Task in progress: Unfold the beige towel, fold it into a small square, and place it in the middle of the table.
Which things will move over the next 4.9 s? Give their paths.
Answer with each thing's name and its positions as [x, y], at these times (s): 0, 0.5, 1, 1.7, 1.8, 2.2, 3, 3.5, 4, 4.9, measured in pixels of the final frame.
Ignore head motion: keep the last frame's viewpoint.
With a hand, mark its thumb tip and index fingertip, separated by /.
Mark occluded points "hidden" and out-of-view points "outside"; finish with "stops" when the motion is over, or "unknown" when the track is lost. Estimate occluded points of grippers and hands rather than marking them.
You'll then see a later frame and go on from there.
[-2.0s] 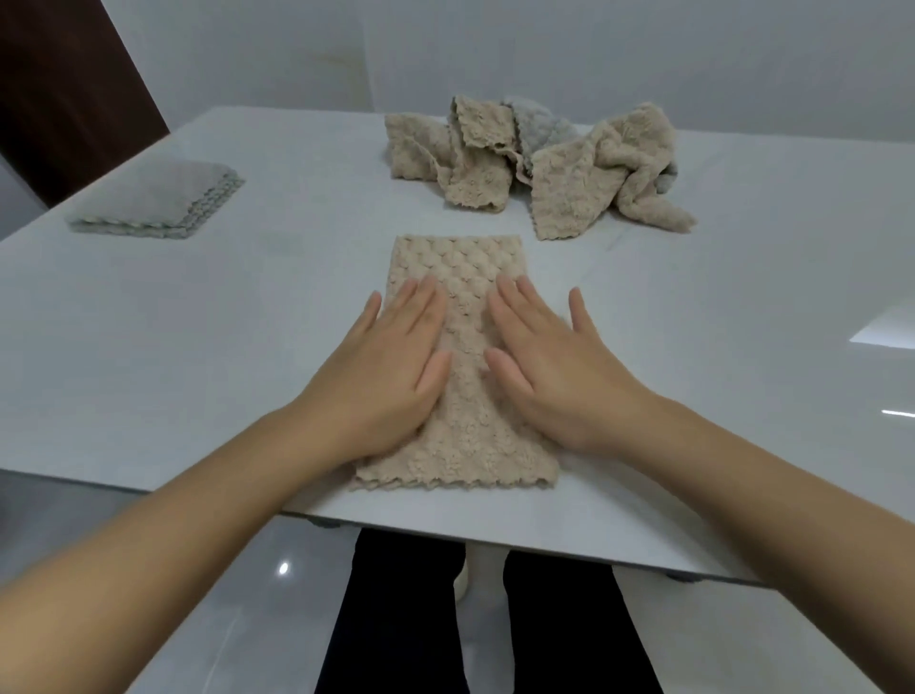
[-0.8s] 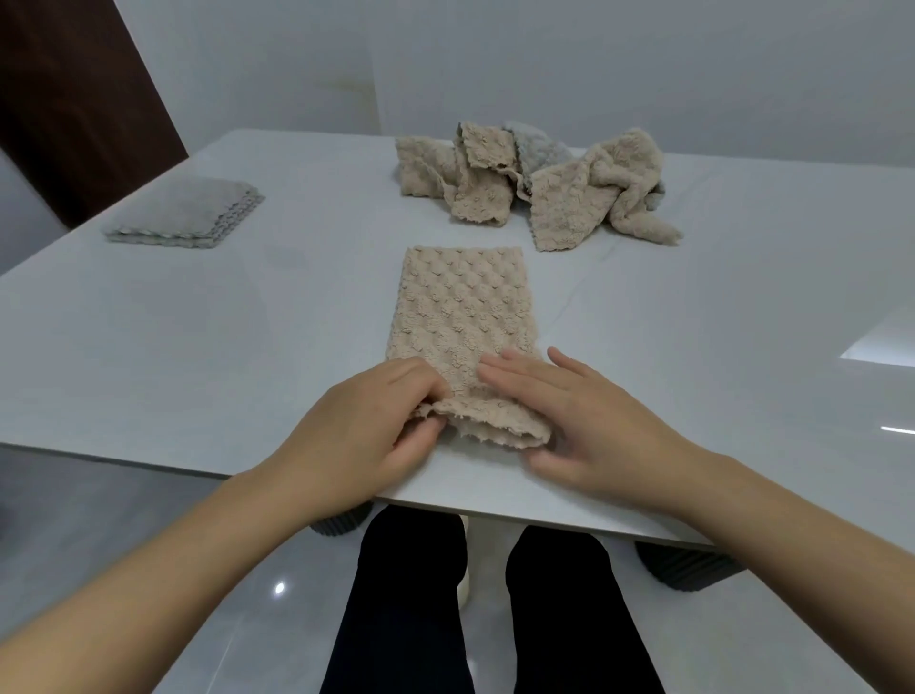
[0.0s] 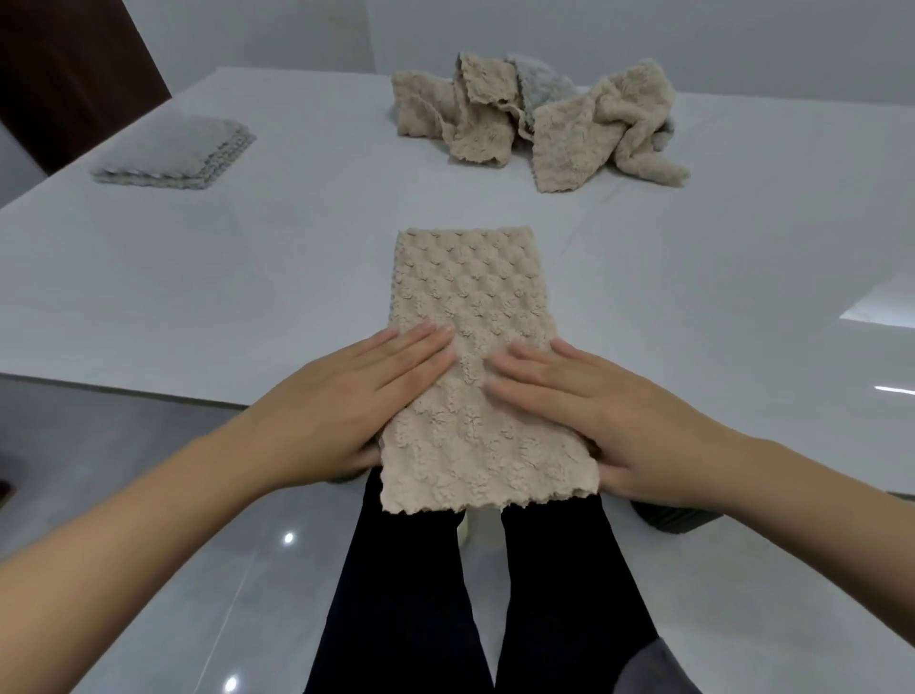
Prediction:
beige textured towel: [475, 365] [476, 387] [469, 299] [481, 299] [483, 296] [476, 265] [473, 266] [462, 268] [463, 266] [466, 280]
left hand: [425, 430]/[447, 341] [427, 442]/[458, 363] [418, 256]/[407, 305] [494, 305]/[473, 243] [495, 310]/[471, 248] [410, 284]/[405, 212] [468, 274]/[443, 225] [440, 258]/[421, 215] [463, 286]/[441, 210] [452, 267]/[430, 228]
right hand: [531, 450]/[490, 367] [548, 459]/[500, 367] [533, 266]/[550, 302] [512, 293]/[501, 240] [513, 295]/[503, 243] [547, 240]/[549, 275] [489, 266]/[487, 222] [467, 253]/[464, 210] [472, 244]/[463, 212] [476, 265]/[471, 224]

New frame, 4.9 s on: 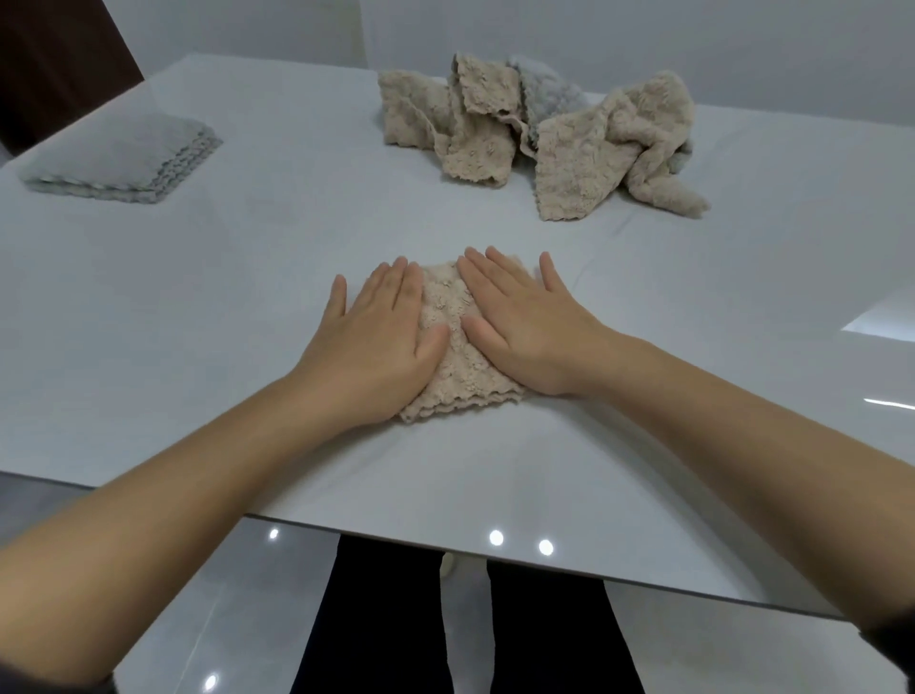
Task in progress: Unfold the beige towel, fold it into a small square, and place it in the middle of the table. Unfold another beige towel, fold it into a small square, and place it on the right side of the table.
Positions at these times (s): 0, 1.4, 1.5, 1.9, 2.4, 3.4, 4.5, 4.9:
beige textured towel: [455, 338] [340, 148] [349, 137] [352, 94] [374, 77] [358, 83] stops
beige textured towel: [445, 133] [454, 145] [460, 149] [472, 145] [471, 142] [455, 188] [472, 322] [459, 316]
left hand: [439, 316]/[415, 263] [310, 89]/[286, 73] [349, 128]/[343, 96] [373, 121]/[372, 95] [387, 99]/[385, 76] [400, 181]/[372, 196] [447, 240]/[448, 200] [391, 226]/[374, 193]
right hand: [467, 313]/[463, 259] [426, 129]/[416, 115] [440, 133]/[427, 117] [448, 133]/[432, 112] [451, 133]/[434, 110] [532, 242]/[526, 239] [500, 226]/[503, 203] [519, 231]/[534, 203]

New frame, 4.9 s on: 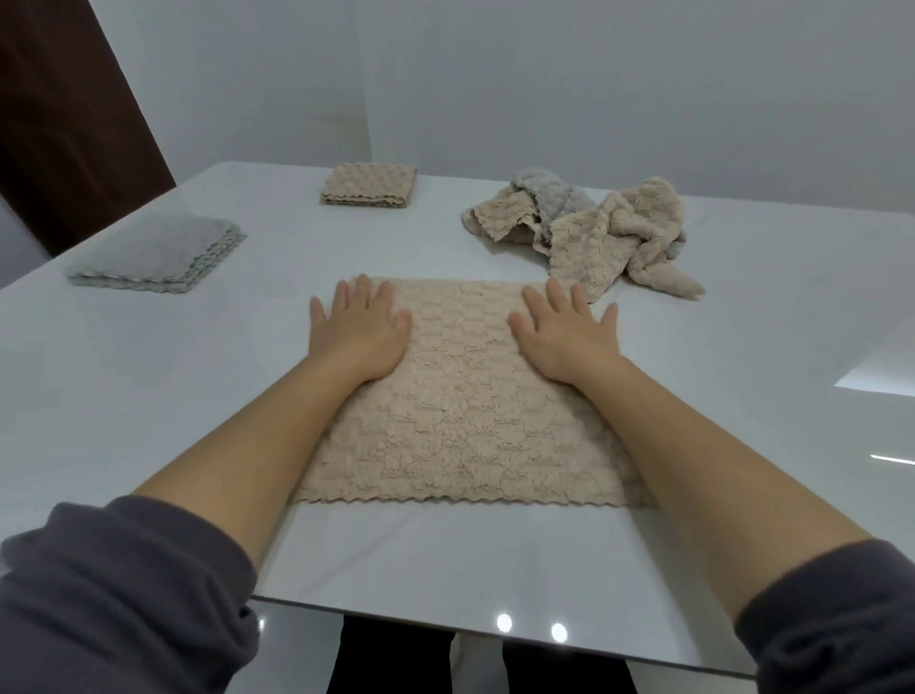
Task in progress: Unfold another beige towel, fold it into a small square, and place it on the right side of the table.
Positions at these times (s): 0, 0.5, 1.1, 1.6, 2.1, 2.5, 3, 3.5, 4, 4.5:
beige textured towel: [465, 389] [463, 390] [457, 408] [456, 474] [456, 490] [455, 430] [457, 381] [458, 378] [457, 373] [470, 370]
left hand: [400, 309]/[384, 279] [392, 367]/[372, 324] [414, 450]/[386, 380] [403, 643]/[428, 498] [314, 568]/[318, 549] [296, 377]/[271, 430] [340, 332]/[342, 325] [352, 330]/[356, 320] [350, 308]/[351, 306] [366, 332]/[361, 316]
right hand: [517, 311]/[529, 285] [521, 362]/[540, 322] [496, 451]/[512, 382] [506, 663]/[476, 502] [587, 592]/[552, 562] [591, 389]/[590, 400] [555, 326]/[566, 332] [556, 325]/[568, 322] [555, 347]/[581, 343] [566, 324]/[596, 321]

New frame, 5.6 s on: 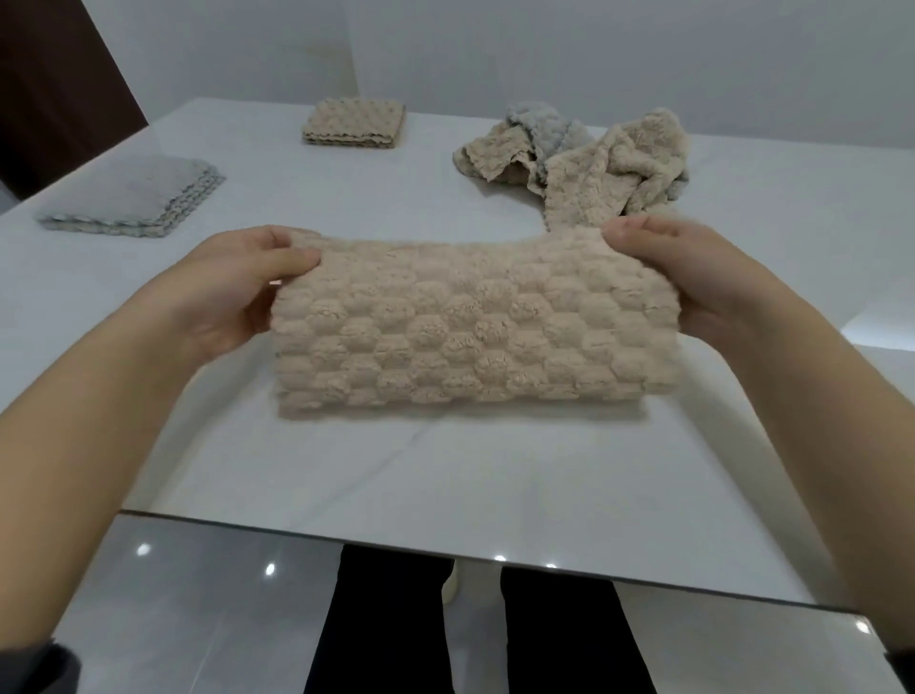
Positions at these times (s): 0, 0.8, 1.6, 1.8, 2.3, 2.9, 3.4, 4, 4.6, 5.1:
beige textured towel: [472, 323] [466, 324] [452, 326] [452, 328] [446, 333] [427, 338] [418, 336] [419, 335] [412, 330] [408, 321]
left hand: [321, 254]/[321, 249] [452, 309]/[441, 261] [420, 314]/[409, 265] [404, 310]/[390, 263] [387, 322]/[360, 294] [410, 330]/[383, 282] [400, 276]/[388, 232] [385, 256]/[367, 220] [366, 328]/[349, 271] [406, 397]/[407, 388]
right hand: [600, 236]/[595, 240] [478, 308]/[484, 262] [469, 312]/[473, 264] [492, 314]/[498, 265] [498, 298]/[504, 243] [444, 284]/[438, 244] [445, 270]/[447, 228] [451, 262]/[459, 224] [473, 327]/[476, 274] [475, 409]/[430, 329]

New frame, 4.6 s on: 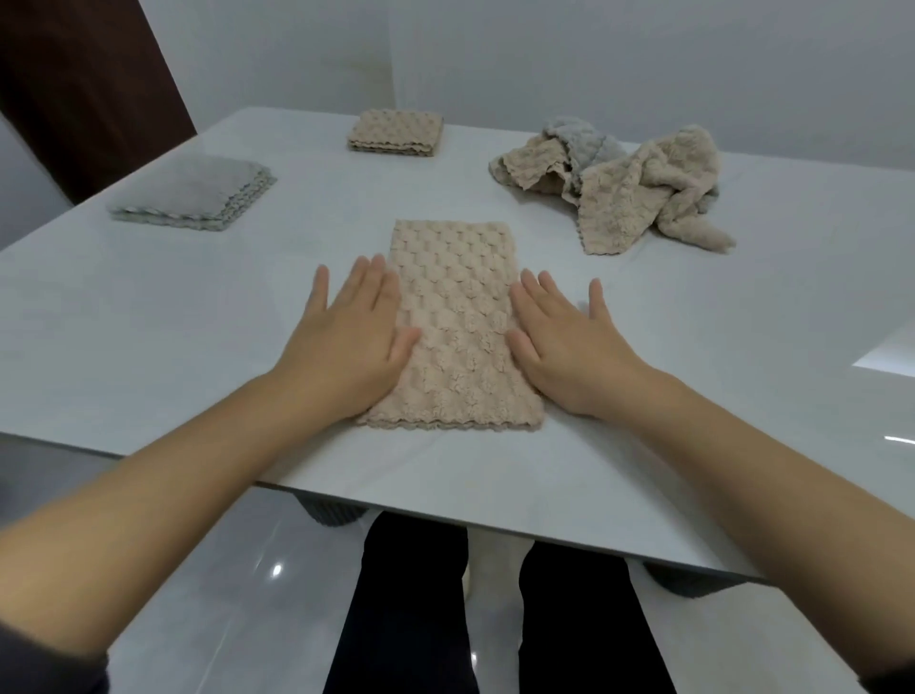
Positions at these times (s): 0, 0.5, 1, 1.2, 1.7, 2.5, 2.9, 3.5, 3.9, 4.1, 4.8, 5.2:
beige textured towel: [453, 323] [456, 312] [467, 446] [477, 446] [473, 362] [485, 355] [487, 387] [484, 347] [496, 318] [514, 317] [518, 276] [534, 261]
left hand: [413, 319]/[397, 267] [455, 380]/[453, 373] [392, 530]/[438, 424] [396, 476]/[463, 431] [423, 318]/[404, 364] [457, 290]/[450, 255] [474, 329]/[455, 319] [477, 266]/[470, 271] [450, 242]/[441, 240] [449, 285]/[454, 240] [509, 226]/[510, 204] [495, 300]/[499, 226]
right hand: [512, 323]/[515, 274] [512, 398]/[474, 321] [534, 544]/[480, 451] [541, 529]/[493, 437] [532, 344]/[536, 376] [513, 326]/[544, 347] [523, 356]/[556, 353] [545, 324]/[572, 324] [551, 289]/[549, 257] [554, 284]/[540, 258] [524, 233]/[521, 169] [560, 208]/[563, 178]

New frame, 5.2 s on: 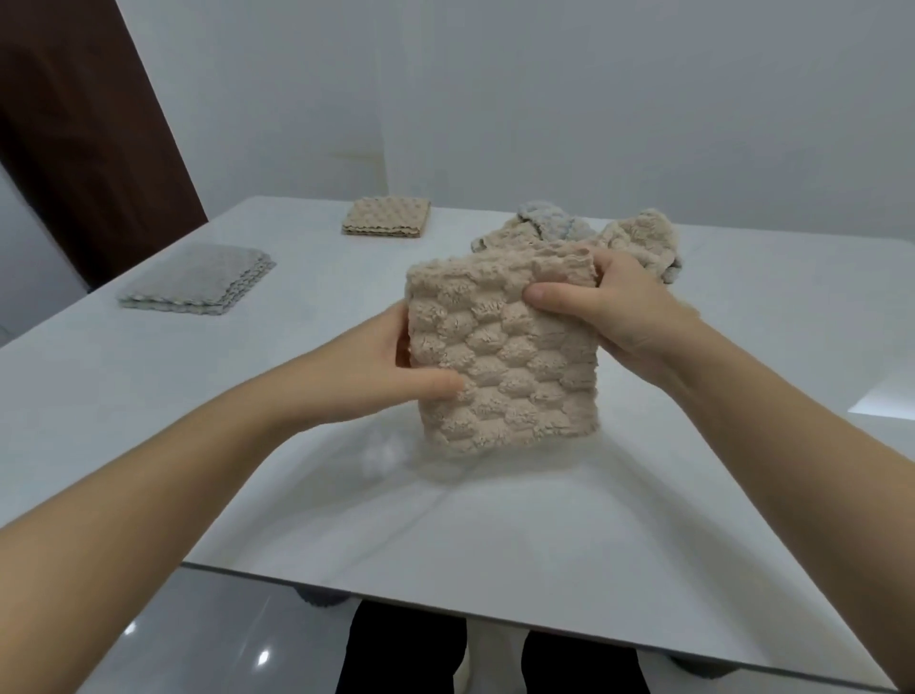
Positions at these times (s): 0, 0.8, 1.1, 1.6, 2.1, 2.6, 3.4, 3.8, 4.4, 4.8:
beige textured towel: [502, 346] [502, 387] [461, 378] [469, 378] [479, 365] [477, 373] [470, 383] [473, 385] [493, 379] [477, 363]
left hand: [466, 385]/[470, 315] [439, 346]/[433, 345] [406, 313]/[425, 339] [417, 309]/[425, 351] [416, 319]/[424, 348] [413, 353]/[400, 331] [452, 374]/[439, 333] [423, 350]/[391, 357] [447, 322]/[441, 343] [422, 298]/[421, 313]
right hand: [522, 299]/[523, 274] [499, 301]/[522, 329] [496, 297]/[517, 333] [521, 314]/[528, 345] [512, 339]/[516, 354] [522, 338]/[547, 338] [482, 371]/[484, 332] [468, 329]/[477, 319] [509, 308]/[519, 339] [520, 293]/[531, 326]

